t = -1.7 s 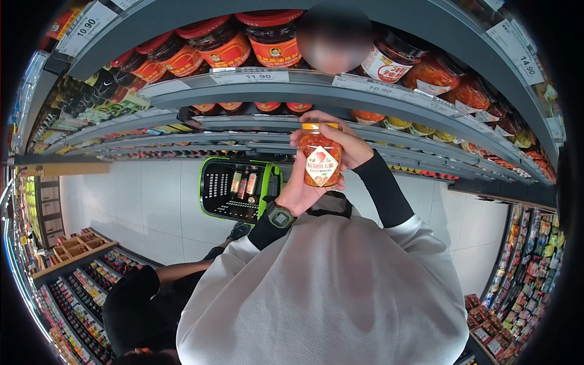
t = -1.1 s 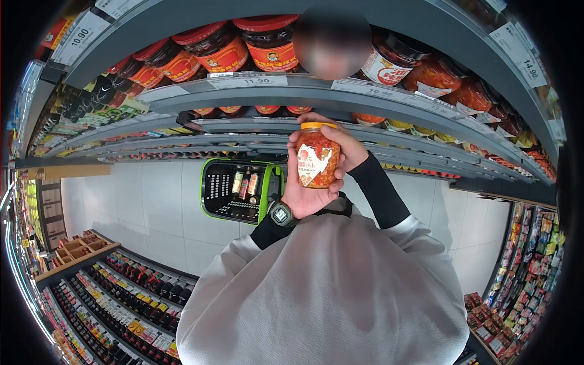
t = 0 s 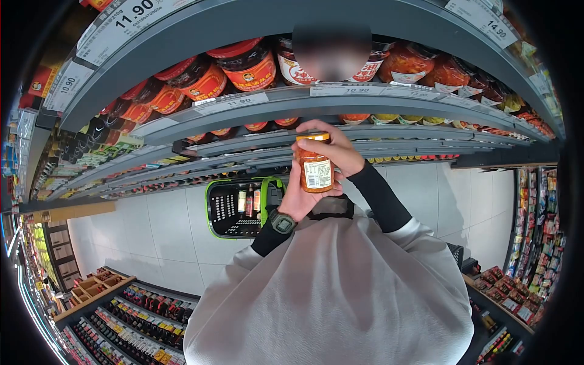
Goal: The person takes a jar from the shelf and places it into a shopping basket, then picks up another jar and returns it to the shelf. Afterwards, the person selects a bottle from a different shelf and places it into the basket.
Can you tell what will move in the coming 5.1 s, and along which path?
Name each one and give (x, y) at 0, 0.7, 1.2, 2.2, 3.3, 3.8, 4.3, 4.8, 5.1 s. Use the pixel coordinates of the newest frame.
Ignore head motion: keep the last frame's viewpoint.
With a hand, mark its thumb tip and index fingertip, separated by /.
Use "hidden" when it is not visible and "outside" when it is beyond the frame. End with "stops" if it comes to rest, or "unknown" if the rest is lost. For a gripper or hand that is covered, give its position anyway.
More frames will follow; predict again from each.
chili sauce jar with yellow lid: (316, 163) (315, 163) (316, 165) (316, 167) (328, 166) (329, 162) (332, 161) (334, 161) (330, 165)
left hand: (286, 157)/(331, 159) (285, 154)/(333, 161) (287, 156)/(335, 163) (287, 160)/(334, 165) (297, 159)/(347, 160) (309, 158)/(335, 156) (307, 157)/(338, 153) (310, 156)/(342, 154) (338, 175)/(341, 164)
right hand: (303, 142)/(297, 132) (306, 139)/(297, 132) (309, 141)/(299, 134) (309, 144)/(301, 137) (334, 142)/(304, 131) (323, 143)/(307, 130) (333, 140)/(309, 129) (336, 140)/(310, 129) (333, 149)/(313, 132)

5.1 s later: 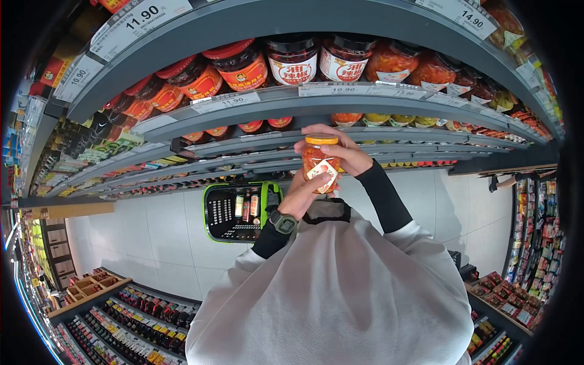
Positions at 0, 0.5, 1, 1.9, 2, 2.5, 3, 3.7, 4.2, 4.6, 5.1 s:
chili sauce jar with yellow lid: (321, 164) (325, 143) (314, 133) (306, 120) (303, 122) (305, 122) (310, 117) stops
green and black wheeled shopping basket: (238, 212) (238, 212) (238, 212) (238, 212) (238, 212) (235, 212) (236, 213) (238, 215) (225, 221) (197, 233) (159, 241)
left hand: (328, 174)/(332, 164) (329, 159)/(311, 133) (308, 142)/(314, 142) (301, 136)/(314, 133) (298, 144)/(311, 141) (268, 227)/(251, 215) (261, 217)/(258, 222) (264, 225)/(273, 233) (245, 225)/(256, 229) (219, 232)/(228, 236) (188, 249)/(188, 253)
right hand: (322, 147)/(304, 132) (320, 146)/(337, 124) (298, 139)/(315, 121) (291, 120)/(300, 112) (295, 117)/(301, 110) (306, 116)/(311, 107) (331, 150)/(328, 139) (303, 229)/(299, 226) (321, 218)/(318, 217) (295, 226)/(293, 225) (217, 248)/(214, 246)

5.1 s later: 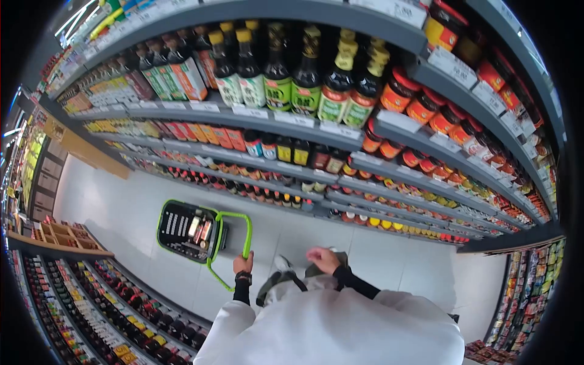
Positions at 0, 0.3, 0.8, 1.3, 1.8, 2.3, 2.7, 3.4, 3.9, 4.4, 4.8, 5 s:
green and black wheeled shopping basket: (191, 232) (169, 223) (153, 213) (131, 203) (125, 196) (113, 193) (98, 186) (94, 174) (91, 172) (91, 173) (92, 172) (89, 169)
left hand: (252, 252)/(245, 257) (226, 260)/(222, 263) (198, 253)/(195, 255) (176, 233)/(174, 236) (156, 229)/(155, 232) (140, 231)/(138, 232) (120, 218)/(118, 219) (106, 203)/(104, 205) (96, 211)/(95, 210) (91, 219)/(90, 222) (87, 214)/(86, 219) (86, 209)/(85, 213)
right hand: (311, 257)/(308, 255) (301, 245)/(295, 244) (306, 230)/(303, 231) (268, 238)/(268, 239) (262, 236)/(264, 236) (236, 228)/(241, 231) (184, 214)/(189, 217) (151, 183)/(155, 185) (105, 186)/(106, 191) (109, 192)/(108, 193) (110, 193)/(109, 196) (105, 186)/(105, 189)

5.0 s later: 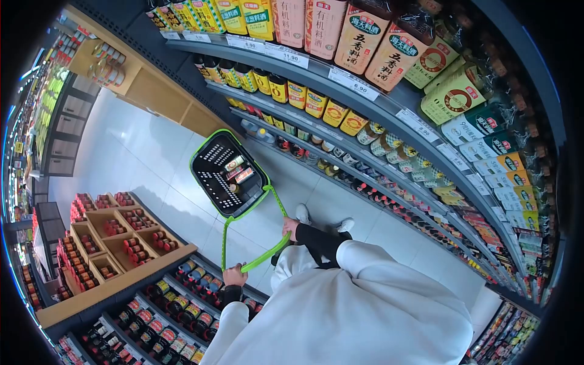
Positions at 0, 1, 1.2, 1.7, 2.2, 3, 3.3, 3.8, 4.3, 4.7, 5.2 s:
green and black wheeled shopping basket: (229, 174) (243, 173) (246, 171) (254, 168) (254, 172) (251, 164) (259, 170) (255, 172) stops
rice vinegar bottle with green checkered label: (384, 144) (384, 144) (384, 144) (384, 144) (384, 144) (384, 144) (384, 144) (384, 144) (382, 149) (384, 151) (392, 184)
left hand: (245, 265)/(240, 271) (245, 211)/(241, 220) (242, 206)/(240, 215) (256, 203)/(248, 212) (278, 233)/(267, 231) (290, 176)/(284, 173) (301, 181)/(291, 174) (309, 187)/(298, 177) (307, 179)/(310, 188) (331, 189)/(337, 192) (378, 204)/(382, 167)
right hand: (281, 217)/(285, 223) (279, 209)/(278, 207) (328, 208)/(329, 209) (395, 207)/(387, 218) (406, 175)/(398, 187) (403, 162)/(401, 171) (404, 172)/(402, 172) (395, 145)/(398, 150) (396, 135)/(403, 136) (387, 138)/(390, 142) (415, 173)/(412, 183)

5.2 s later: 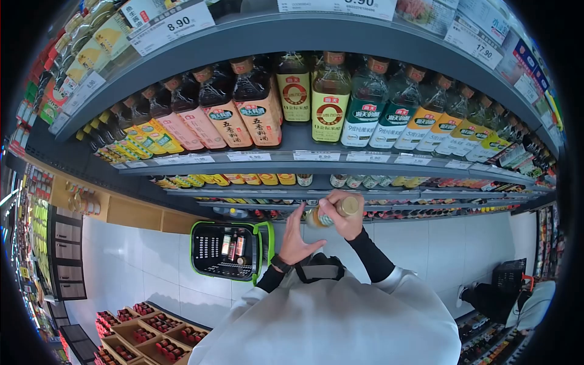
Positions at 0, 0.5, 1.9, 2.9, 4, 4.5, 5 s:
rice vinegar bottle with green checkered label: (328, 213) (324, 233) (325, 218) stops
left hand: (322, 236)/(306, 207) (333, 259)/(333, 243) (316, 228)/(338, 230) (317, 228)/(338, 231) stops
right hand: (324, 201)/(327, 209) (312, 202)/(314, 202) (320, 172)/(313, 182) stops

